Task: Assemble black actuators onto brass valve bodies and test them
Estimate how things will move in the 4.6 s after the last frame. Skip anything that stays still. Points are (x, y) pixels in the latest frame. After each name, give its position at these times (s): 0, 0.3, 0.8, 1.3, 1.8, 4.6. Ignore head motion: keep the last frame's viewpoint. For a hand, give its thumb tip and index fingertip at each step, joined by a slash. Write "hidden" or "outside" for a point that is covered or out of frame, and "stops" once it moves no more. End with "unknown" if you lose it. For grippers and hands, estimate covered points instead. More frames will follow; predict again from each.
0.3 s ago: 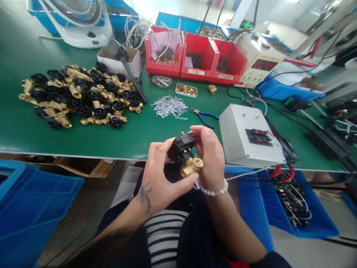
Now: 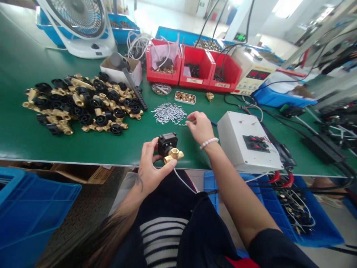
black actuator with cable: (167, 142) (169, 143) (170, 144) (179, 149) (177, 149) (177, 146)
brass valve body: (173, 156) (175, 157) (176, 157) (186, 164) (186, 164) (179, 164)
blue-handled pliers: (214, 124) (214, 124) (214, 124) (214, 124) (214, 124) (266, 113)
small silver retaining clip: (184, 124) (181, 128) (181, 134) (185, 151) (182, 152) (177, 151)
left hand: (174, 160)/(162, 139) (175, 163)/(162, 139) (178, 163)/(164, 138) (188, 168)/(174, 140) (188, 169)/(176, 140) (180, 169)/(172, 139)
right hand: (188, 123)/(187, 120) (187, 132)/(182, 131) (182, 132)/(182, 134) (192, 147)/(187, 150) (188, 147)/(184, 151) (226, 131)/(225, 120)

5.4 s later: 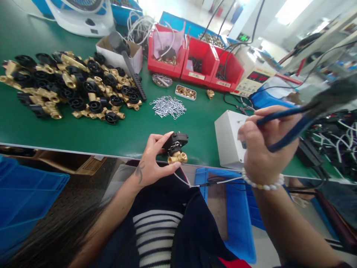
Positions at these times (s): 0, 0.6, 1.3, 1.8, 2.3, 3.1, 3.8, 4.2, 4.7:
black actuator with cable: (177, 141) (176, 141) (175, 141) (177, 141) (176, 142) (177, 140) (174, 142) (179, 142) (169, 131)
brass valve body: (177, 158) (177, 159) (177, 158) (178, 158) (177, 158) (180, 158) (181, 161) (184, 161) (172, 146)
blue-handled pliers: (226, 132) (206, 140) (202, 146) (302, 114) (195, 150) (196, 139) hidden hidden (193, 145)
left hand: (179, 164)/(173, 133) (178, 164)/(173, 133) (179, 164)/(174, 133) (179, 164)/(174, 133) (179, 164)/(174, 133) (181, 164)/(170, 145) (183, 164)/(175, 149) (186, 164)/(179, 149) (173, 150)/(164, 140)

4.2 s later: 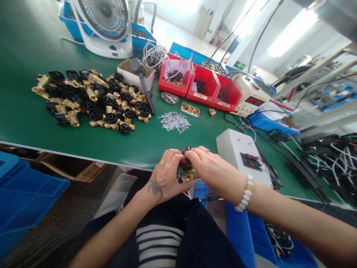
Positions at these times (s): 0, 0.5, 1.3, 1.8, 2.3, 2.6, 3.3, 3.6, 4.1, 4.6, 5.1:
black actuator with cable: (185, 156) (177, 145) (177, 146) (183, 154) (185, 152) (184, 152) (185, 153) (185, 153) (185, 152) (183, 157) (187, 152)
brass valve body: (190, 175) (179, 159) (179, 161) (189, 169) stops
dark gray rubber mallet: (142, 80) (142, 80) (181, 67) (219, 159) (279, 136) (246, 151) (262, 145) (224, 160) (238, 150) (200, 149) (173, 150)
left hand: (192, 177)/(186, 163) (180, 163)/(171, 153) (180, 167)/(173, 139) (190, 172)/(183, 146) (190, 172)/(184, 145) (189, 172)/(182, 145) (189, 172)/(183, 145) (189, 172)/(183, 145) (190, 172)/(184, 145) (189, 170)/(180, 160) (191, 173)/(183, 160)
right hand: (193, 162)/(188, 164) (165, 101)/(166, 95) (189, 103)/(188, 117) (248, 182)/(249, 202) (273, 176)/(261, 199) (260, 179)/(259, 205) (264, 176)/(259, 203) (250, 183)/(258, 208) (252, 179)/(255, 205) (208, 180)/(204, 169) (192, 177)/(187, 158)

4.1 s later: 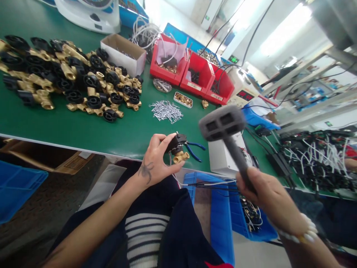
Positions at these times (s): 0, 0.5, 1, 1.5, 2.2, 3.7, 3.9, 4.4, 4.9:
dark gray rubber mallet: (229, 139) (193, 138) (164, 139) (246, 122) (263, 135) (203, 155) (252, 139) (202, 154) (227, 143)
left hand: (181, 161)/(176, 135) (181, 160)/(172, 150) (182, 163)/(175, 150) (182, 160)/(173, 140) (183, 161)/(175, 135) stops
right hand: (240, 167)/(240, 191) (198, 169)/(195, 158) (183, 166)/(179, 148) (226, 162)/(221, 162) (254, 166)/(242, 184) (232, 174)/(236, 191) (243, 166)/(239, 186) (231, 171)/(236, 189) (237, 167)/(236, 187)

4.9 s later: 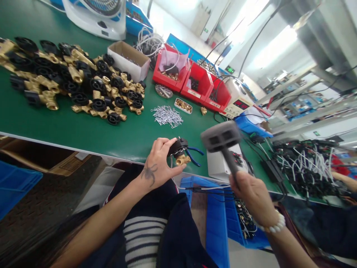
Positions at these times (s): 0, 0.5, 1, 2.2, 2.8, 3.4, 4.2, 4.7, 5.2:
brass valve body: (182, 160) (181, 158) (177, 154) (179, 158) (180, 159) (179, 159) (180, 161) (184, 162) (183, 163)
blue-handled pliers: (192, 154) (192, 154) (192, 154) (216, 151) (229, 152) (218, 147) (190, 145) (194, 142) (192, 142)
dark gray rubber mallet: (225, 149) (200, 146) (131, 62) (132, 77) stops
left hand: (183, 164)/(176, 139) (182, 161)/(175, 138) (178, 158)/(172, 135) (180, 163)/(175, 138) (180, 163)/(176, 139) (180, 164)/(176, 139) (182, 166)/(174, 148) (177, 156)/(177, 155) (186, 167)/(177, 154)
right hand: (233, 172)/(233, 190) (218, 163)/(220, 179) (149, 81)/(150, 68) (208, 150)/(206, 145) (211, 150)/(209, 144) (211, 148)/(207, 144) (185, 152)/(184, 138) (184, 153)/(184, 142) (184, 153)/(184, 141)

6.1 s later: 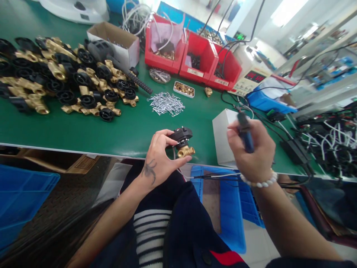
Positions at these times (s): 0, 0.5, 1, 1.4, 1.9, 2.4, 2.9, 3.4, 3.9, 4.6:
black actuator with cable: (181, 136) (180, 135) (181, 136) (181, 136) (179, 137) (181, 136) (181, 137) (180, 135) (180, 134) (217, 147)
brass valve body: (186, 151) (185, 152) (185, 152) (186, 153) (184, 154) (185, 153) (185, 154) (184, 153) (183, 151) (219, 172)
blue-handled pliers: (245, 132) (198, 145) (229, 135) (245, 132) (200, 145) (212, 139) (206, 140) (206, 140) (204, 140) hidden
left hand: (187, 157)/(175, 144) (186, 156)/(174, 144) (187, 157)/(175, 145) (186, 158)/(175, 146) (186, 158)/(174, 146) (185, 157)/(174, 147) (186, 158)/(174, 147) (185, 157)/(173, 146) (185, 155)/(171, 143) (210, 161)/(214, 156)
right hand: (223, 134)/(221, 130) (214, 142)/(208, 140) (219, 139)/(214, 135) (222, 136)/(216, 132) (215, 142)/(208, 140) (215, 141)/(209, 138) (216, 139)/(208, 136) (217, 139)/(209, 136) (203, 143)/(201, 138) (222, 159)/(223, 132)

